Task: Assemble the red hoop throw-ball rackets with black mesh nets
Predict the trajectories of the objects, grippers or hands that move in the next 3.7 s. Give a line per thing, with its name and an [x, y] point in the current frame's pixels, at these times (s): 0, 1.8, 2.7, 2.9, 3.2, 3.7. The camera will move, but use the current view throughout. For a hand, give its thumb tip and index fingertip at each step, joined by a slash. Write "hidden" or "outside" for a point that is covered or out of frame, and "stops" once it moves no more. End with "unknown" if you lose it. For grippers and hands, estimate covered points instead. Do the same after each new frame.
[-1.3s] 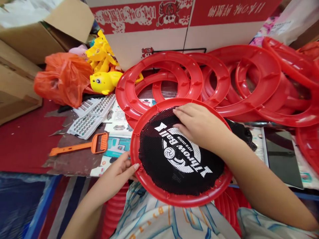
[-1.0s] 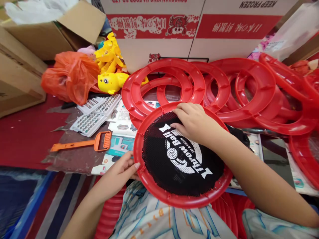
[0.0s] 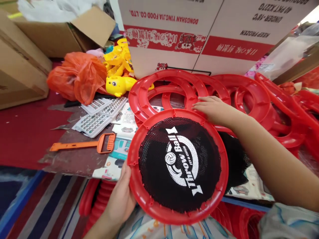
red hoop with black mesh net: [177, 165] [182, 118] [176, 112] [171, 114] [168, 109] [172, 108]
red ribbed cover ring: [172, 98] hidden [178, 101] [178, 95] [188, 87] [189, 86]
left hand: [130, 162]/[135, 152] [144, 97]/[155, 97] [157, 122]/[160, 94] [161, 123]/[159, 88] [161, 115]/[162, 98] [161, 115]/[155, 93]

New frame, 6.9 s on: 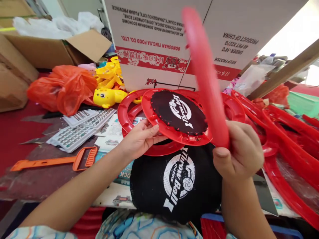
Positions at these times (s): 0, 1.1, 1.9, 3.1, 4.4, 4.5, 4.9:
red hoop with black mesh net: [178, 116] [174, 73] [174, 71] [193, 143] [168, 139] [164, 139] [143, 136]
red ribbed cover ring: [207, 80] [151, 73] [161, 71] [192, 136] [169, 136] [164, 137] [142, 135]
left hand: [163, 124]/[162, 118] [167, 150]/[160, 129] [169, 153]/[165, 126] [142, 157]/[151, 143] [153, 156]/[158, 141] [141, 164]/[141, 136] unknown
right hand: [211, 148]/[212, 119] [168, 146]/[170, 125] [167, 147]/[168, 133] [246, 153]/[240, 132] [175, 161]/[182, 146] [166, 164]/[172, 140] [183, 154]/[187, 134]

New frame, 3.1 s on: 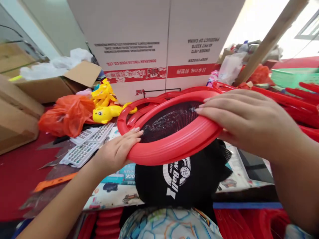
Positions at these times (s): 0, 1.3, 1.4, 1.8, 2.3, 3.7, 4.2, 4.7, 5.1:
red hoop with black mesh net: [172, 129] [152, 131] [146, 131] [132, 134] [151, 126] [150, 128] [147, 127] [146, 128] [151, 124]
red ribbed cover ring: [170, 125] [152, 129] [146, 129] [131, 132] [151, 124] [150, 127] [147, 126] [146, 127] [151, 124]
left hand: [138, 154]/[142, 139] [144, 148]/[143, 134] [130, 152]/[129, 132] unknown
right hand: [205, 125]/[199, 111] [159, 146]/[165, 135] [152, 149]/[153, 131] [167, 141]/[168, 125] [164, 140]/[163, 126] [170, 140]/[167, 137] [171, 135]/[169, 129] [169, 136]/[169, 123] [172, 137]/[171, 127]

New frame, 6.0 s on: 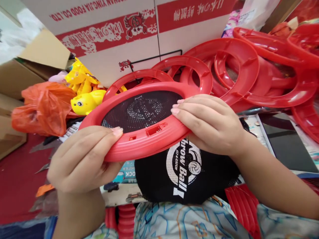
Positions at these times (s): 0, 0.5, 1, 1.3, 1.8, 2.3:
red hoop with black mesh net: [141, 117] [137, 128] [136, 129] [126, 125] [105, 119] [109, 122]
red ribbed cover ring: [141, 116] [136, 119] [135, 121] [124, 116] [102, 110] [107, 117]
left hand: [120, 143]/[120, 132] [124, 147]/[99, 119] [126, 146]/[101, 115] [119, 148]/[92, 111] [121, 142]/[75, 102] [113, 143]/[107, 115]
right hand: [177, 127]/[169, 113] [167, 130]/[155, 93] [168, 136]/[155, 95] [152, 131]/[139, 93] [121, 130]/[114, 96] [118, 134]/[112, 120]

